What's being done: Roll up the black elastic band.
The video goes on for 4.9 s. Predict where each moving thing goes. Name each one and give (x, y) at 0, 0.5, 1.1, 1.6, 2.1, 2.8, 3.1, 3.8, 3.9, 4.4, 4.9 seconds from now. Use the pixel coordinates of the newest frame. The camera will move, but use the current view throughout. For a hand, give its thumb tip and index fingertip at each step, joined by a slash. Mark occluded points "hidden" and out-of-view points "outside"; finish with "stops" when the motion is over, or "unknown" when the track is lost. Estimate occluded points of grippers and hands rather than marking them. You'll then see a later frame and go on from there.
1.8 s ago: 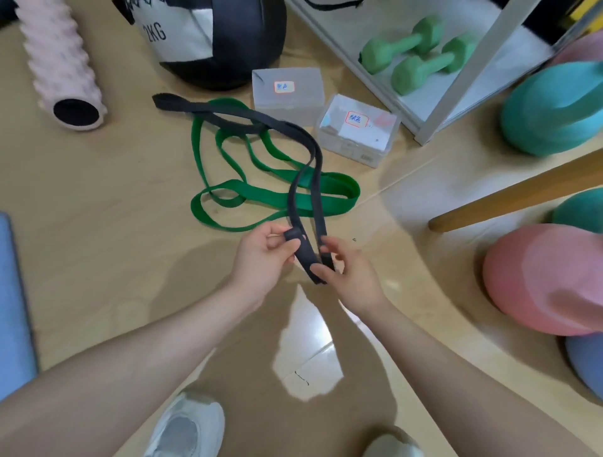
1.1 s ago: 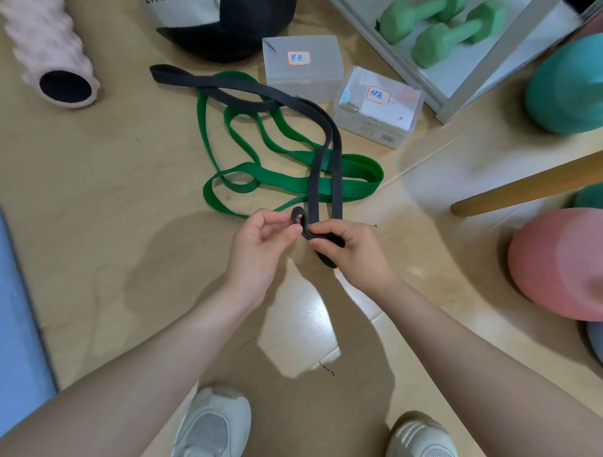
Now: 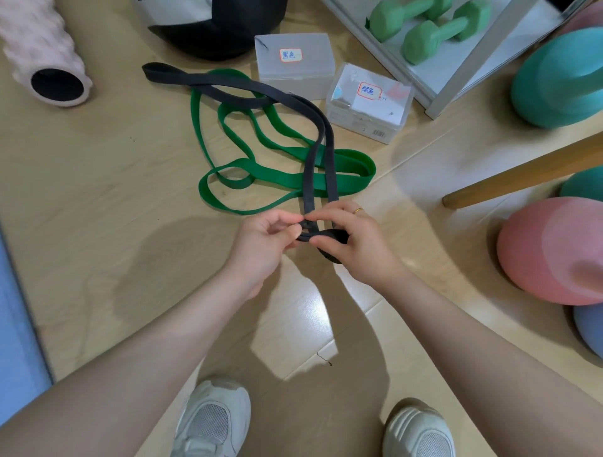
black elastic band: (309, 193) (309, 194) (309, 197) (311, 199) (309, 200) (315, 203) (317, 201) (319, 203) (320, 204) (313, 208) (332, 216)
left hand: (298, 227)/(307, 218) (298, 226)/(303, 217) (304, 226)/(302, 222) (305, 230)/(299, 226) (307, 227)/(306, 222) (317, 245)/(319, 234) (326, 263)/(324, 226) (327, 232)/(329, 224) (324, 237)/(325, 228) (309, 227)/(304, 218) (321, 268)/(331, 257)
right hand: (310, 238)/(305, 217) (311, 236)/(304, 219) (307, 234)/(309, 226) (302, 247)/(308, 233) (321, 242)/(318, 229) (322, 253)/(328, 223) (322, 268)/(312, 242) (317, 236)/(320, 213) (309, 249)/(318, 212) (310, 260)/(328, 247) (331, 273)/(312, 250)

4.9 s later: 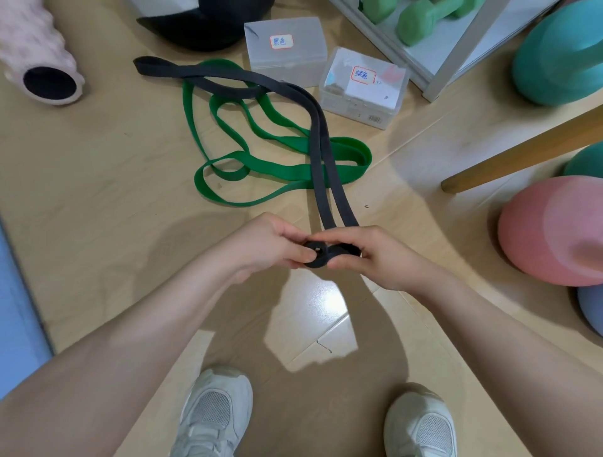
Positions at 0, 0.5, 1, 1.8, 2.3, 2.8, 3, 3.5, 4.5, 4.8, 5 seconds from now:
black elastic band: (322, 203) (313, 203) (280, 208) (340, 195) (271, 221) (287, 227) (299, 240) (357, 224) (363, 231) (348, 237) (342, 238)
left hand: (314, 255)/(323, 244) (314, 213)/(320, 210) (273, 207)/(269, 194) (338, 202)/(331, 186) (268, 229)/(263, 212) (286, 233)/(298, 216) (301, 245)/(308, 231) (332, 240)/(332, 239) (358, 232)/(356, 229) (339, 234)/(342, 231) (336, 236)/(343, 233)
right hand: (323, 259)/(303, 237) (310, 230)/(315, 206) (289, 262)/(299, 221) (401, 252)/(425, 254) (334, 261)/(345, 270) (295, 241)/(272, 213) (294, 250)/(285, 230) (353, 236)/(364, 221) (352, 236)/(372, 234) (332, 255)/(355, 235) (340, 247)/(352, 234)

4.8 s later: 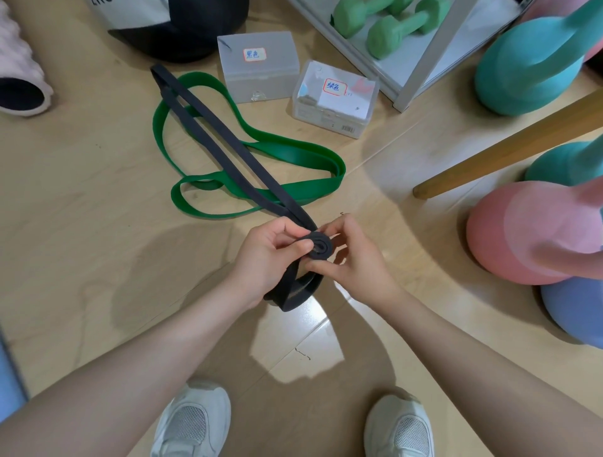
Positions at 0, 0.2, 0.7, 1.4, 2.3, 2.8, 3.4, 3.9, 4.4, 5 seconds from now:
black elastic band: (318, 244) (313, 245) (320, 238) (324, 218) (317, 240) (321, 218) (311, 221) (296, 244) (297, 220) (294, 214)
left hand: (310, 241)/(311, 239) (307, 244)/(313, 241) (309, 244)/(307, 236) (316, 227)/(311, 216) (311, 245)/(306, 238) (308, 234)/(300, 227) (305, 230)/(293, 225) (293, 249)/(289, 241) (289, 226)/(292, 206) (287, 223)/(290, 203)
right hand: (304, 262)/(325, 242) (311, 255)/(322, 241) (320, 243)/(329, 234) (327, 222)/(342, 221) (308, 255)/(321, 240) (324, 224)/(334, 217) (311, 225)/(320, 224) (293, 254)/(301, 231) (304, 228)/(297, 213) (302, 218)/(302, 202)

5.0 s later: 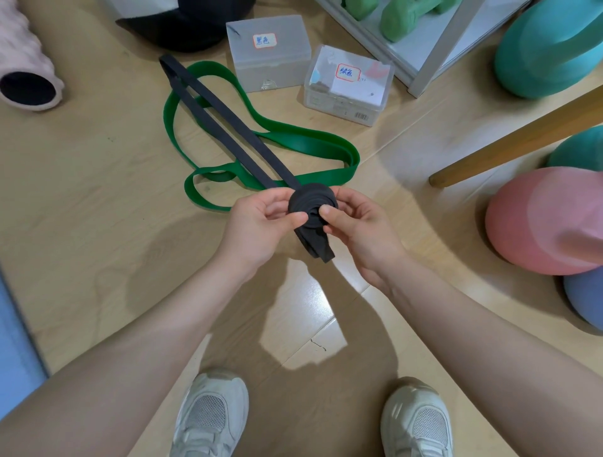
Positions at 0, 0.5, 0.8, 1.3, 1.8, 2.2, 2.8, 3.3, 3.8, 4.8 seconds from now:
black elastic band: (312, 204) (283, 191) (288, 210) (308, 249) (311, 202) (298, 207) (221, 186) (213, 188) (300, 159) (253, 191)
left hand: (304, 214)/(308, 194) (278, 205)/(273, 190) (278, 221)/(272, 203) (298, 253)/(311, 235) (301, 217)/(301, 212) (290, 218)/(291, 208) (207, 193)/(206, 184) (198, 191)/(196, 180) (287, 165)/(290, 152) (246, 199)/(244, 189)
right hand: (320, 209)/(319, 192) (285, 246)/(306, 226) (301, 239)/(313, 227) (310, 278)/(295, 216) (295, 228)/(310, 184) (278, 241)/(306, 182) (276, 184)/(288, 173) (267, 179)/(275, 170) (416, 160)/(417, 156) (259, 225)/(272, 214)

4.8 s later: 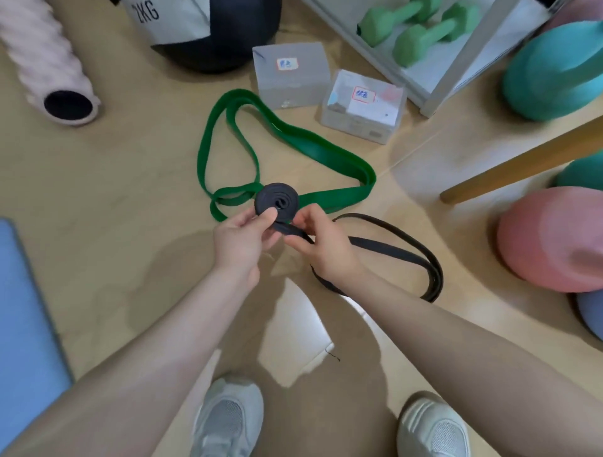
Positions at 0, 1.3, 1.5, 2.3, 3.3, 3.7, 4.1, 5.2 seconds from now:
black elastic band: (278, 204) (334, 205) (333, 212) (305, 212) (332, 228) (334, 214) (324, 226) (331, 252)
left hand: (272, 211)/(270, 202) (328, 223)/(325, 216) (328, 227)/(328, 221) (300, 221)/(299, 215) (322, 218)/(323, 220) (330, 232)/(331, 224) (321, 240)/(322, 233) (322, 259)/(324, 250)
right hand: (283, 235)/(295, 226) (331, 237)/(336, 192) (328, 244)/(335, 197) (323, 258)/(326, 250) (339, 255)/(339, 205) (333, 244)/(342, 198) (310, 261)/(348, 205) (343, 278)/(329, 220)

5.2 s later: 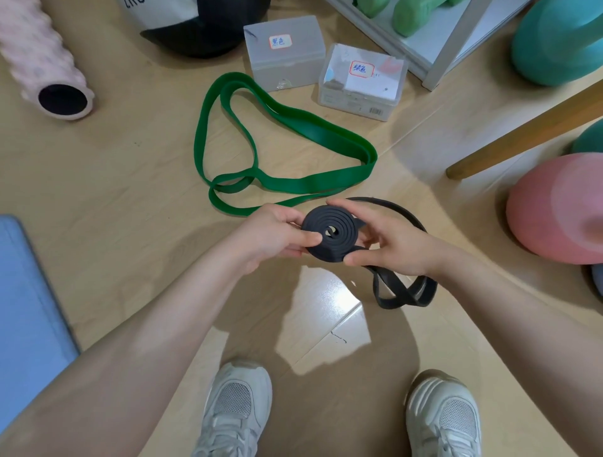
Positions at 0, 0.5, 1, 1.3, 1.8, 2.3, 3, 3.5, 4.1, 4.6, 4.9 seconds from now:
black elastic band: (330, 232) (330, 205) (310, 207) (301, 200) (328, 229) (329, 205) (313, 187) (293, 182) (326, 222) (332, 215) (333, 203)
left hand: (321, 239)/(322, 230) (329, 223)/(329, 219) (307, 221)/(302, 209) (299, 217)/(296, 209) (317, 243)/(321, 232) (315, 210)/(309, 212) (306, 205)/(299, 195) (291, 199)/(285, 193) (315, 232)/(317, 218) (314, 209)/(311, 203) (326, 218)/(329, 212)
right hand: (343, 258)/(326, 199) (329, 234)/(334, 188) (303, 251)/(320, 214) (312, 249)/(321, 240) (341, 257)/(331, 189) (325, 237)/(341, 182) (310, 247)/(338, 180) (328, 235)/(330, 219) (352, 242)/(344, 171) (340, 240)/(338, 188) (333, 232)/(346, 182)

